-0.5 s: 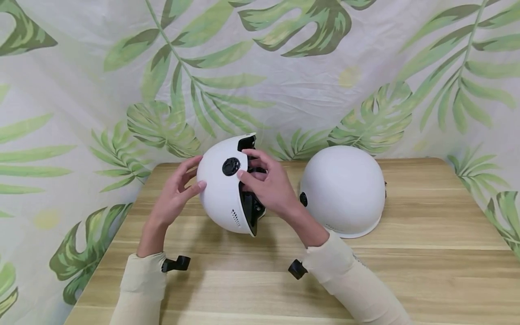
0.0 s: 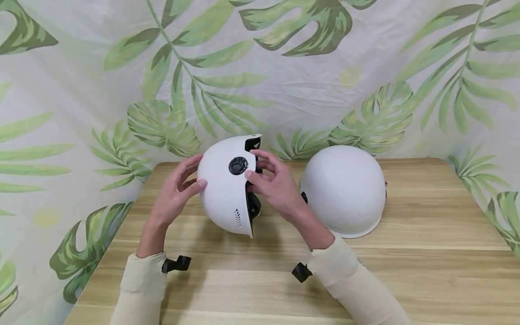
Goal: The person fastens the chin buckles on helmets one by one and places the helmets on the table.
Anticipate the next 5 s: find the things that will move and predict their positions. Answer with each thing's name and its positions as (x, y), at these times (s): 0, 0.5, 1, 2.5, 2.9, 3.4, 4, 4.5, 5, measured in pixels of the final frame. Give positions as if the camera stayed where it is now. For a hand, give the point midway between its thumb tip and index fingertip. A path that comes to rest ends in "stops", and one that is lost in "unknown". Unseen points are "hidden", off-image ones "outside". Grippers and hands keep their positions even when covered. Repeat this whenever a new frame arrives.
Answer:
white helmet: (230, 185) (231, 183) (232, 181) (240, 181) (242, 182) (245, 183) (245, 188) (246, 189) (250, 193)
left hand: (196, 169) (197, 168) (196, 168) (202, 168) (205, 169) (210, 171) (211, 172) (215, 174) (220, 179)
right hand: (239, 162) (245, 162) (250, 164) (269, 169) (268, 171) (262, 172) (264, 176) stops

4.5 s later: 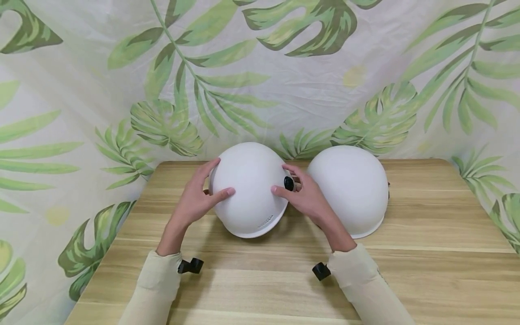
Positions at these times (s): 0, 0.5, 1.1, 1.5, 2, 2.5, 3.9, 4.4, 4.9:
white helmet: (249, 189) (252, 192) (249, 194) (247, 194) (241, 193) stops
left hand: (217, 174) (223, 179) (223, 181) (215, 177) (210, 176) (203, 179) (203, 170) (228, 167) (266, 161)
right hand: (267, 175) (268, 178) (265, 183) (265, 184) (261, 188) (258, 184) (264, 183) (303, 174) (351, 169)

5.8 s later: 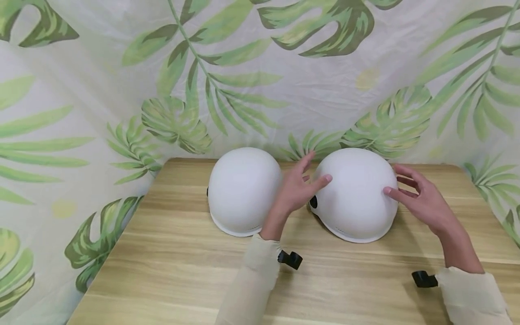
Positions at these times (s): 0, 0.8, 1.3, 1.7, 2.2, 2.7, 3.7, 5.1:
left hand: (312, 163) (317, 174) (316, 175) (317, 178) (317, 179) (318, 177) (318, 170) (320, 168)

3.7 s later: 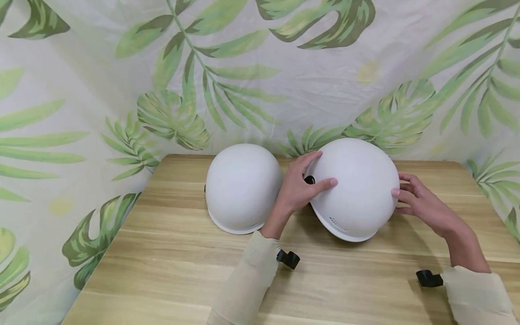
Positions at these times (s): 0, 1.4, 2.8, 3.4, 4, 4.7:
left hand: (317, 166) (319, 164) (316, 156) (317, 155) (318, 154) (334, 153)

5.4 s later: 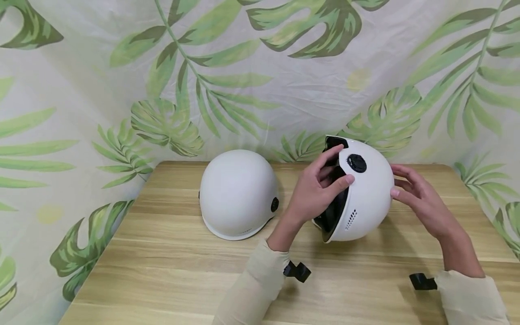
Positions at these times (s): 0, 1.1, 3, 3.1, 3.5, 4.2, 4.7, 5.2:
left hand: (337, 163) (323, 162) (305, 173) (305, 173) (303, 171) (295, 171) stops
right hand: (377, 179) (373, 179) (393, 182) (393, 183) (388, 185) (384, 186) (390, 190) (394, 186)

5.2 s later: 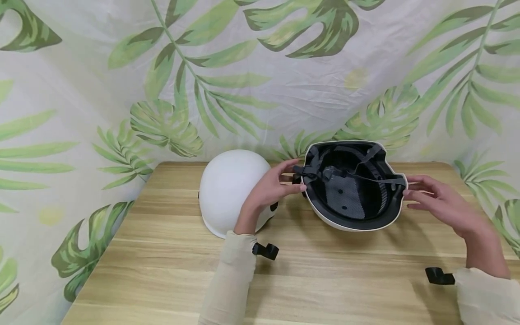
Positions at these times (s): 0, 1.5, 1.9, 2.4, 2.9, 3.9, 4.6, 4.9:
left hand: (293, 173) (291, 168) (289, 165) (283, 153) (296, 155) (317, 162) (319, 167) (318, 169)
right hand: (392, 184) (303, 172) (315, 168) (333, 167) (336, 166) (334, 164) (342, 166) (345, 166)

